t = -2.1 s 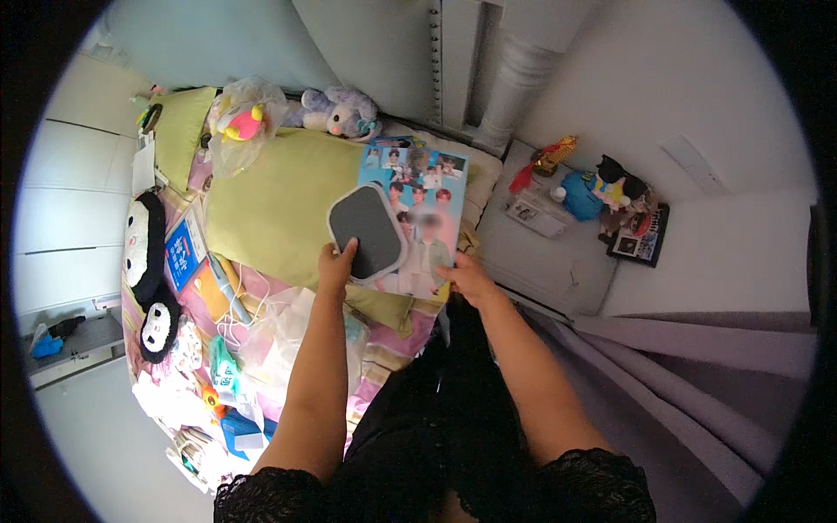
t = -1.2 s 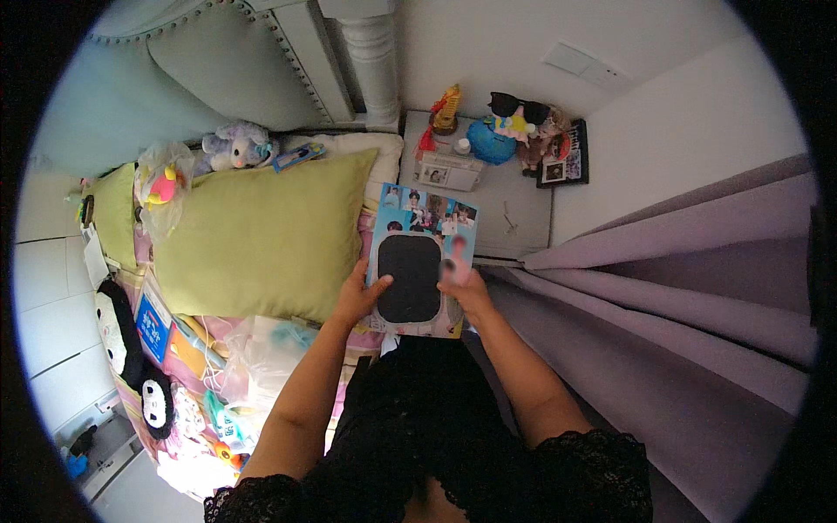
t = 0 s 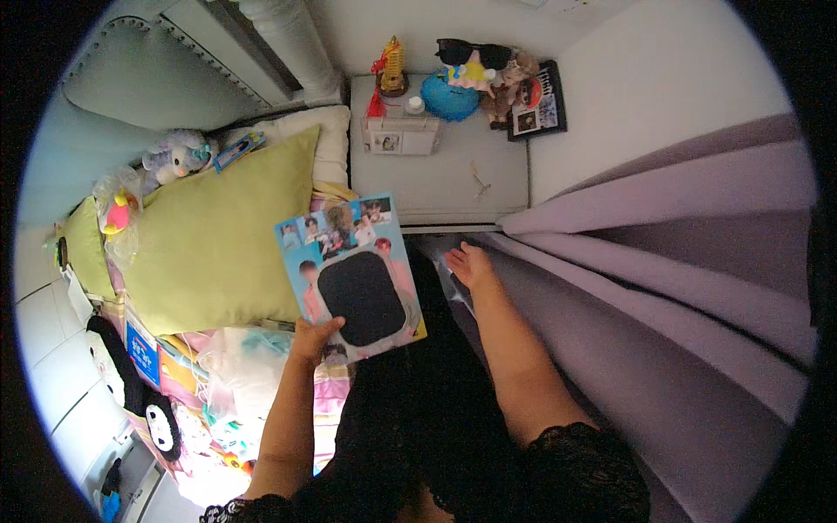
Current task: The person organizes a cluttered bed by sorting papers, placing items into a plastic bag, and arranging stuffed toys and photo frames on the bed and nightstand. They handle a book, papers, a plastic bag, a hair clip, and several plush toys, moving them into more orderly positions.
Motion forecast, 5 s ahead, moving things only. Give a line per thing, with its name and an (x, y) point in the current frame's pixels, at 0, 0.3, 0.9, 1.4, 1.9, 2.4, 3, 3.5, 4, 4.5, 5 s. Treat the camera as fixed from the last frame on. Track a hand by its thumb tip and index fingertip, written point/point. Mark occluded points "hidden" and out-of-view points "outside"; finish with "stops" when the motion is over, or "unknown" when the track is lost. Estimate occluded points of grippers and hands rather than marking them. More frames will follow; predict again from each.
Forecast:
blue boy band photo board: (351, 277) (339, 305) (358, 296) (367, 289) (394, 267) (407, 257) (407, 246) (405, 250) (406, 250) (474, 206) (485, 194)
dark rounded mirror with gray rim: (361, 298) (350, 325) (370, 316) (381, 305) (404, 282) (413, 268) (414, 258) (412, 261) (414, 261) (478, 218) (482, 200)
gray nightstand drawer: (447, 229) (430, 234) (446, 235) (445, 232) hidden hidden hidden hidden hidden hidden hidden
left hand: (341, 322)/(332, 311) (334, 350)/(322, 330) (353, 346)/(337, 324) (364, 330)/(353, 317) (386, 302)/(378, 301) (397, 283)/(387, 286) (399, 274)/(388, 278) (395, 277)/(381, 287) (400, 276)/(381, 283) (461, 213)/(440, 211) (465, 200)/(449, 212)
right hand: (461, 240)/(456, 241) (470, 220)/(476, 220) (472, 233)/(467, 233) (476, 206)/(482, 210) (466, 181)/(475, 176) (463, 184)/(471, 179) (479, 181)/(478, 182) (484, 176)/(486, 189) (463, 195)/(468, 197) (538, 184)/(536, 197) (539, 210)/(540, 224)

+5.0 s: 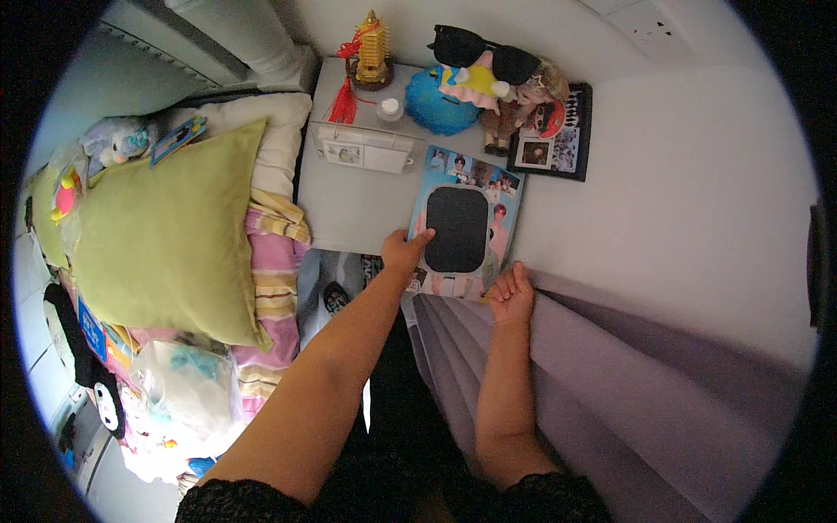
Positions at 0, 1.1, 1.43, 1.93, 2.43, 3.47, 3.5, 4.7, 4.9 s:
blue boy band photo board: (462, 224) (431, 227) (444, 216) (445, 223) (459, 210) (453, 203) stops
dark rounded mirror with gray rim: (456, 230) (431, 222) (450, 205) (450, 207) (467, 199) (463, 193) stops
white desk calendar: (365, 149) (365, 149) (365, 149) (365, 149) (365, 149) (353, 123) stops
left hand: (435, 231)/(414, 237) (370, 226)/(357, 219) (381, 190)/(361, 181) (392, 245)/(375, 225) (401, 223)/(392, 198) (292, 130)/(284, 123) (300, 150)/(292, 143) (371, 252)/(373, 241) (370, 238)/(370, 234)
right hand: (520, 263)/(518, 280) (506, 274)/(502, 290) (503, 272)/(500, 289) (501, 270)/(498, 286) (499, 272)/(497, 287) (445, 249)/(435, 262) (445, 250)/(436, 264) (421, 266)/(412, 272) (422, 255)/(414, 262)

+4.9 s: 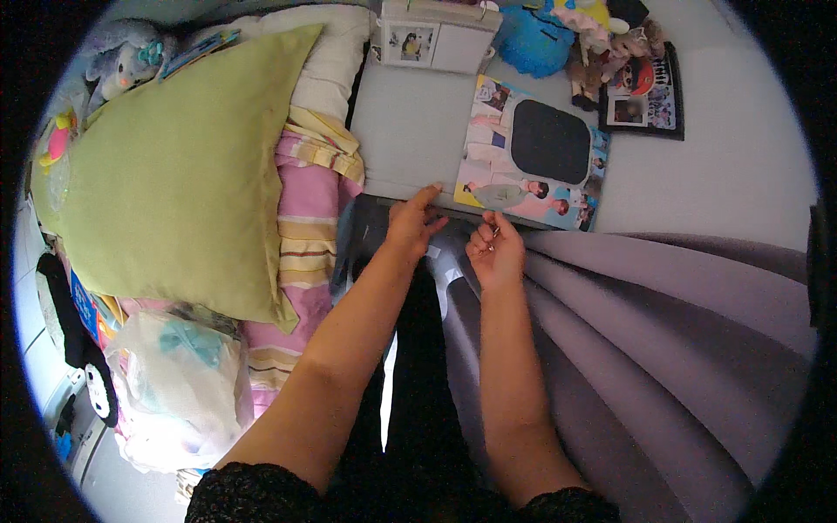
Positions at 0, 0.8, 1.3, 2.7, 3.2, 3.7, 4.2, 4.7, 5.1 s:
blue boy band photo board: (534, 154) (534, 154) (534, 154) (534, 154) (534, 154) (534, 154) (536, 158) (533, 168) (544, 183)
dark rounded mirror with gray rim: (551, 141) (551, 141) (551, 141) (551, 141) (551, 141) (551, 141) (552, 141) (543, 156) (556, 167)
left hand: (436, 188)/(431, 187) (442, 201)/(444, 199) (459, 237)/(461, 218) (434, 247)/(425, 242) (418, 218)/(427, 212) (426, 209)/(424, 197) (463, 174)/(449, 155) (480, 180)/(464, 171) (494, 221)/(481, 215)
right hand: (501, 213)/(490, 220) (493, 230)/(484, 235) (498, 229)/(491, 227) (513, 243)/(514, 243) (538, 225)/(515, 226) (579, 231)/(533, 222) (537, 161)/(561, 153) (564, 185)/(579, 190) (538, 143)/(591, 171)

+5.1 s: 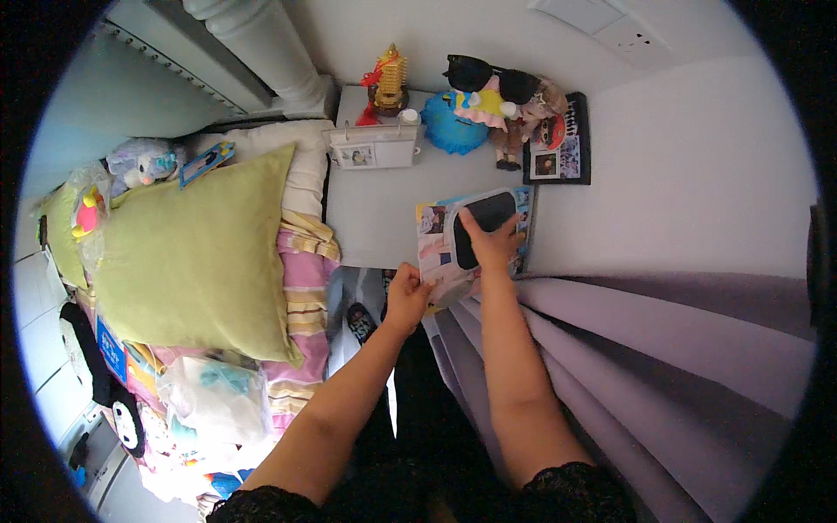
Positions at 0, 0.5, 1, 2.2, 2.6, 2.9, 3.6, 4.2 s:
blue boy band photo board: (468, 246) (393, 261) (315, 271) outside (413, 18) (405, 43) stops
dark rounded mirror with gray rim: (484, 228) (442, 239) (445, 230) (464, 198) stops
left hand: (433, 279)/(423, 276) (344, 300)/(335, 294) (260, 335)/(250, 331) (284, 349)/(288, 331) (298, 337)/(302, 324) (310, 319)/(314, 310) (319, 313)/(322, 306) (317, 313)/(318, 306)
right hand: (464, 213)/(520, 221) (438, 247)/(479, 224) (460, 246)/(459, 263) outside (487, 5)/outside (468, 35)/(454, 8) (462, 32)/(453, 22) (462, 36)/(457, 21)

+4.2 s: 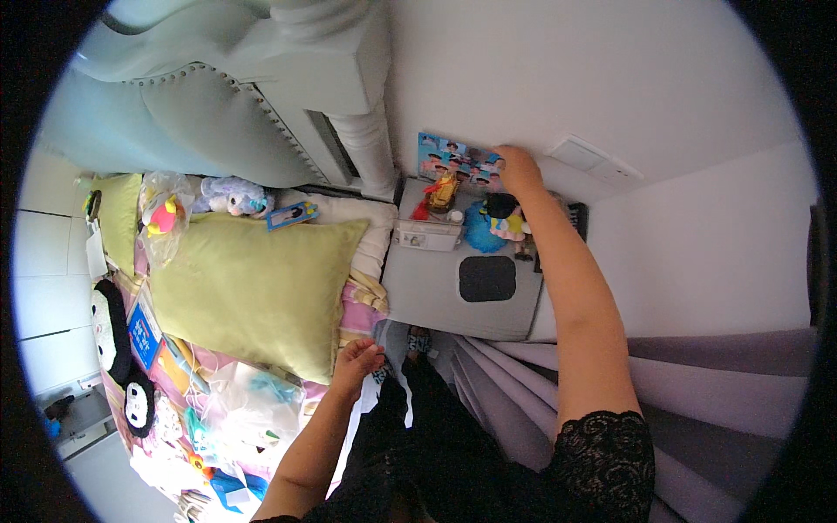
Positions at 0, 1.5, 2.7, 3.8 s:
blue boy band photo board: (462, 160) (457, 151) (522, 221) (444, 86)
left hand: (374, 347)/(373, 343) (372, 358)/(372, 353) (381, 231)/(386, 217) (309, 183)/(315, 128)
right hand: (499, 164)/(497, 151) (510, 145)/(512, 128) (663, 223)/(670, 216) (534, 208)/(538, 223)

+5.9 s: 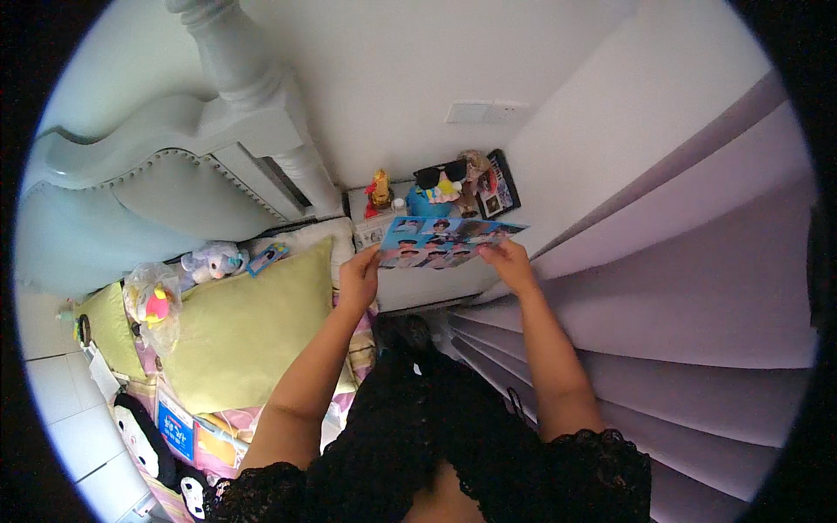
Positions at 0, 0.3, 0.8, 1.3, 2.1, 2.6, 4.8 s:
blue boy band photo board: (442, 243) (470, 233) (512, 222) (513, 225) (510, 223) (507, 221) (504, 217)
left hand: (376, 256)/(380, 244) (406, 241)/(402, 226) (395, 303)/(383, 285) (395, 319)/(381, 303) (395, 326)/(380, 311) (406, 344)/(389, 329) (384, 393)/(373, 382)
right hand: (481, 250)/(483, 245) (528, 251)/(525, 256) (536, 256)/(529, 257) (530, 255)/(527, 256) (529, 260)/(526, 265) (512, 245)/(506, 257) (550, 276)/(529, 288)

